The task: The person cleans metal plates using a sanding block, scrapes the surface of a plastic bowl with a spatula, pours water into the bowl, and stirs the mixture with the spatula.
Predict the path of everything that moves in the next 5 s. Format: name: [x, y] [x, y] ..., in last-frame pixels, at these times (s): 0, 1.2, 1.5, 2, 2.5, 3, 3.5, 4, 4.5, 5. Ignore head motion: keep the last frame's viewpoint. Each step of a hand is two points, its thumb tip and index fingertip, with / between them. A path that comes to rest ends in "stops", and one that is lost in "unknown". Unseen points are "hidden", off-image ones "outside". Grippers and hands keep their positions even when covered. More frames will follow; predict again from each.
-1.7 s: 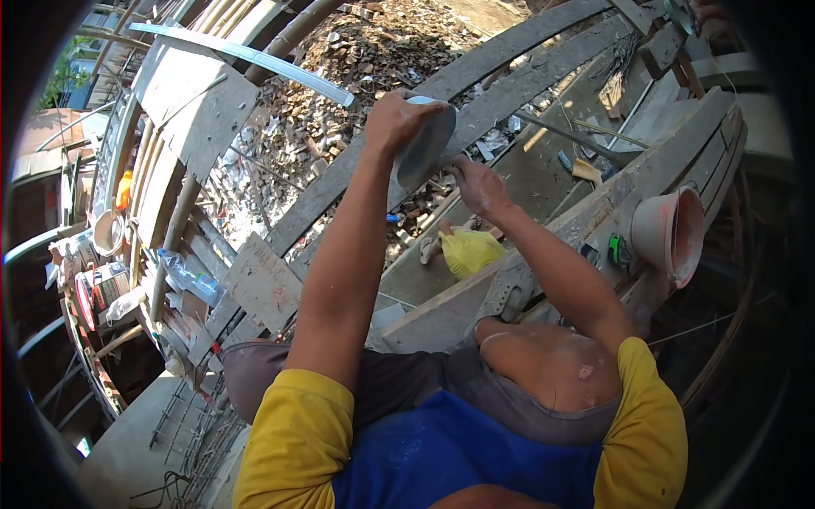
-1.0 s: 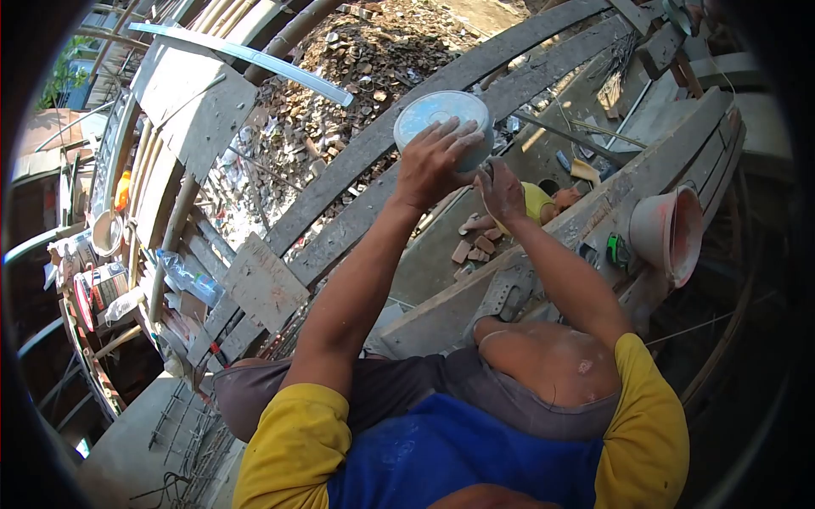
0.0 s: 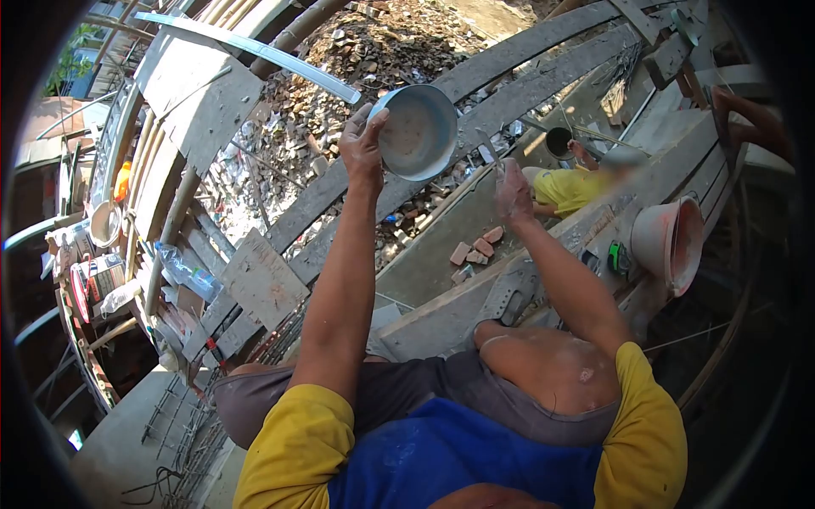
blue plastic bowl: [415, 132] [426, 129] [422, 130] [429, 130] [424, 132] [385, 137] [381, 108] [356, 97] [332, 81] [341, 84]
metal spatula with wooden handle: [502, 172] [453, 157] [445, 158] [435, 181] [450, 162] [472, 156] [439, 164] [453, 144] [459, 163] [440, 150]
left hand: [384, 111]/[371, 105] [417, 132]/[404, 103] [411, 140]/[397, 108] [422, 136]/[405, 105] [413, 132]/[397, 104] [375, 127]/[348, 112] [390, 134]/[370, 117] [372, 127]/[330, 121] [362, 100]/[307, 115] [365, 101]/[316, 117]
right hand: [498, 170]/[503, 169] [454, 171]/[462, 171] [452, 176]/[455, 170] [442, 191]/[446, 191] [451, 182]/[458, 172] [472, 172]/[470, 151] [461, 178]/[456, 172] [467, 165]/[464, 142] [457, 171]/[464, 158] [453, 162]/[453, 179]

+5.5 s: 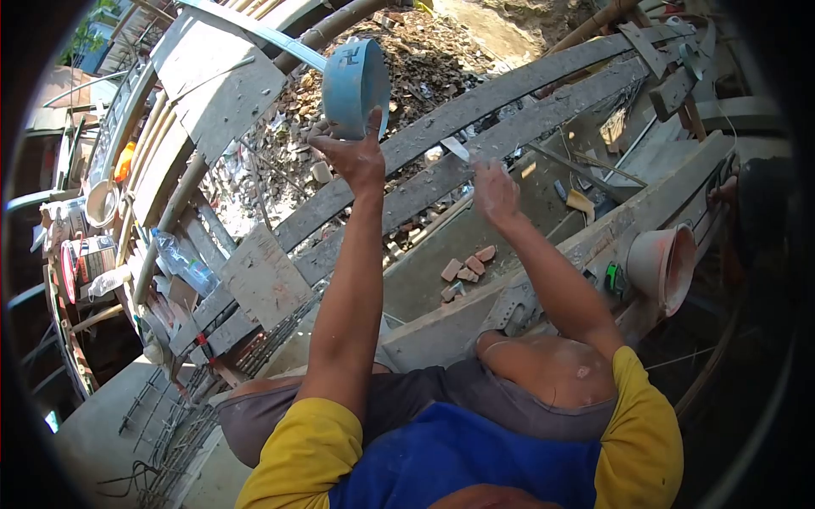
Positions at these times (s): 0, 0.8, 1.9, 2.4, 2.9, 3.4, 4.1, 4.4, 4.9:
blue plastic bowl: [355, 88] [379, 81] [431, 74] [447, 76] [459, 76] [519, 136] [523, 170] [529, 170] [533, 179]
metal spatula with wooden handle: [462, 153] [447, 165] [598, 291] stops
left hand: [380, 108]/[329, 121] [399, 103]/[345, 113] [443, 96]/[388, 95] [457, 98]/[400, 94] [469, 98]/[413, 92] [505, 121]/[473, 121] [515, 151]/[484, 146] [521, 151]/[487, 150] [526, 164]/[493, 155]
right hand: [475, 176]/[480, 169] [471, 189]/[471, 170] [594, 311]/[604, 312] [580, 300]/[594, 304] [577, 299]/[591, 308] [595, 298]/[598, 310] [664, 265]/[672, 266] [669, 256]/[667, 260] [672, 254]/[670, 258]

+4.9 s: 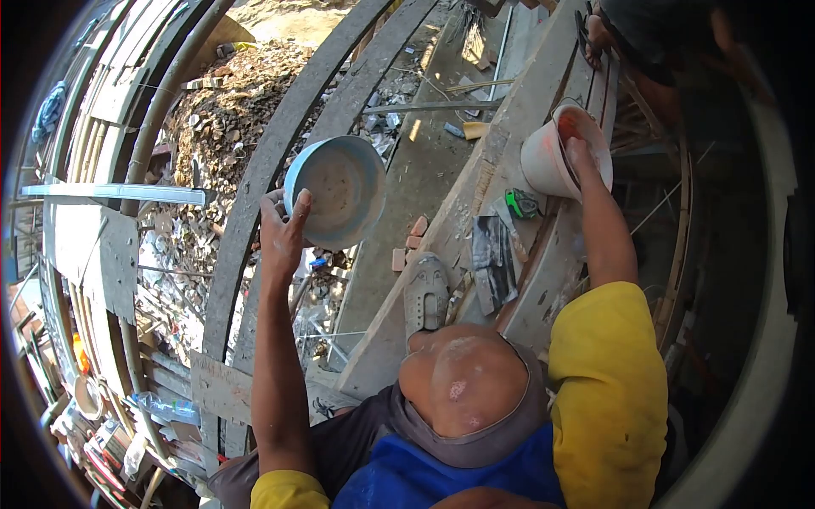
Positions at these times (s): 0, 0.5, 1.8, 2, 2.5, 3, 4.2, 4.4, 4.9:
blue plastic bowl: [335, 192] [347, 179] [387, 191] [391, 192] [389, 186] [348, 166] [340, 168] [342, 167] [344, 161]
clear plastic cup: hidden [591, 136] [465, 121] [464, 118] [520, 93] [586, 150] [572, 158] [571, 158] [597, 170]
left hand: [307, 191]/[290, 194] [308, 182]/[302, 189] [337, 193]/[347, 193] [340, 192]/[353, 192] [337, 191]/[356, 188] [293, 182]/[319, 180] [289, 188]/[299, 183] [291, 187]/[301, 183] [289, 181]/[301, 177]
right hand: [571, 140]/[573, 144] [600, 136]/[597, 123] [502, 96]/[476, 62] [503, 90]/[476, 57] [549, 77]/[537, 48] [601, 137]/[606, 131] [568, 160]/[566, 156] [569, 155]/[569, 157] [602, 163]/[603, 161]

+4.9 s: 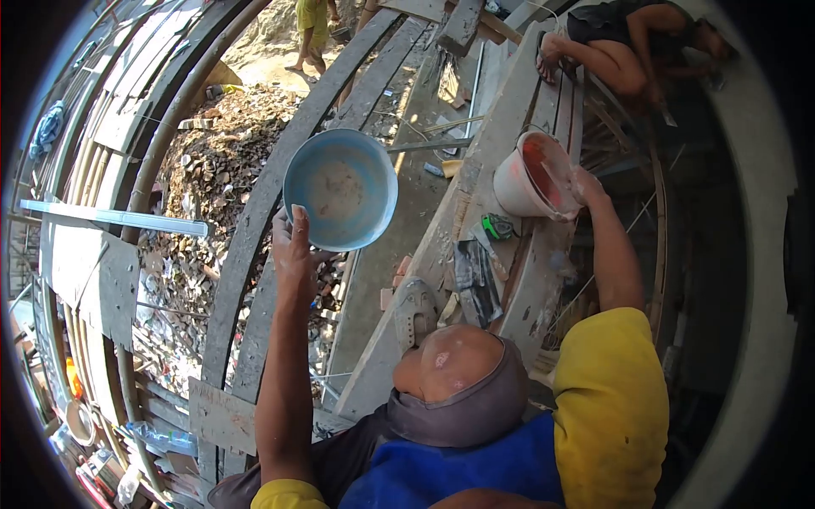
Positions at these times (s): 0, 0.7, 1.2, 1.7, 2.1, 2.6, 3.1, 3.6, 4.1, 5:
blue plastic bowl: [340, 190] [355, 204] [346, 204] [352, 202] [337, 196] [327, 189] [325, 183] [322, 189] [283, 216] [260, 235]
metal spatula with wooden handle: [490, 253] [490, 253] [490, 253] [490, 253] [490, 253] [490, 253] [489, 253] [487, 249] [478, 256] [439, 253]
clear plastic cup: [564, 187] [464, 152] [461, 132] [464, 145] [538, 148] [557, 188] hidden hidden hidden hidden
rectangular metal plate: [471, 266] [471, 266] [471, 266] [471, 266] [471, 266] [471, 266] [471, 266] [471, 266] [468, 268] [408, 262]
left hand: [296, 205]/[303, 205] [321, 207]/[327, 211] [313, 208]/[322, 210] [317, 208]/[329, 209] [302, 204]/[316, 205] [282, 204]/[304, 201] [276, 205]/[291, 196] [274, 208]/[294, 201] [251, 234]/[263, 228] [253, 254]/[249, 269]
right hand: [567, 180]/[569, 178] [504, 165]/[497, 161] [512, 158]/[499, 154] [503, 167]/[500, 160] [547, 147]/[550, 142] [555, 192]/[562, 193] [490, 269]/[498, 256] [492, 267]/[499, 258] [465, 270]/[488, 268] [422, 265]/[429, 263]

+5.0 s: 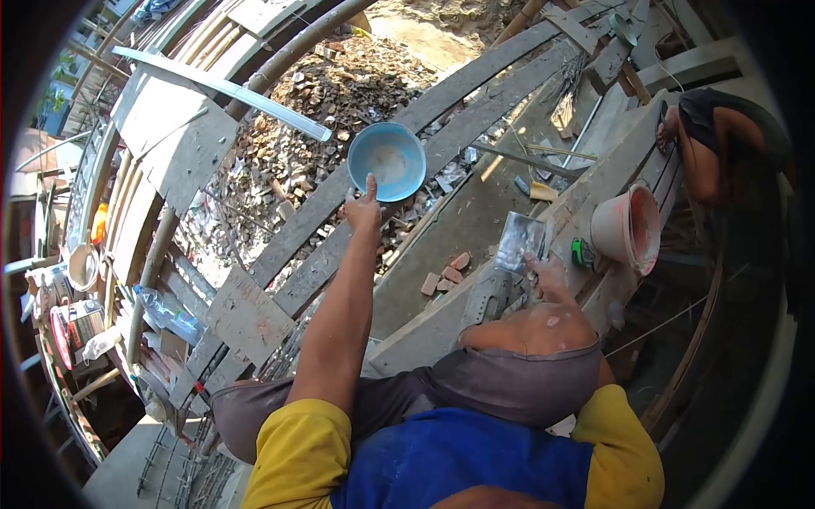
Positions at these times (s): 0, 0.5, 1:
metal spatula with wooden handle: [545, 248] [476, 192] [404, 246]
rectangular metal plate: [520, 243] [444, 193] [355, 173]
left hand: [369, 175]/[353, 189] [438, 206]/[442, 216] [357, 186]/[344, 185]
right hand: [524, 253]/[527, 255] [460, 201]/[455, 214] [413, 272]/[413, 256]

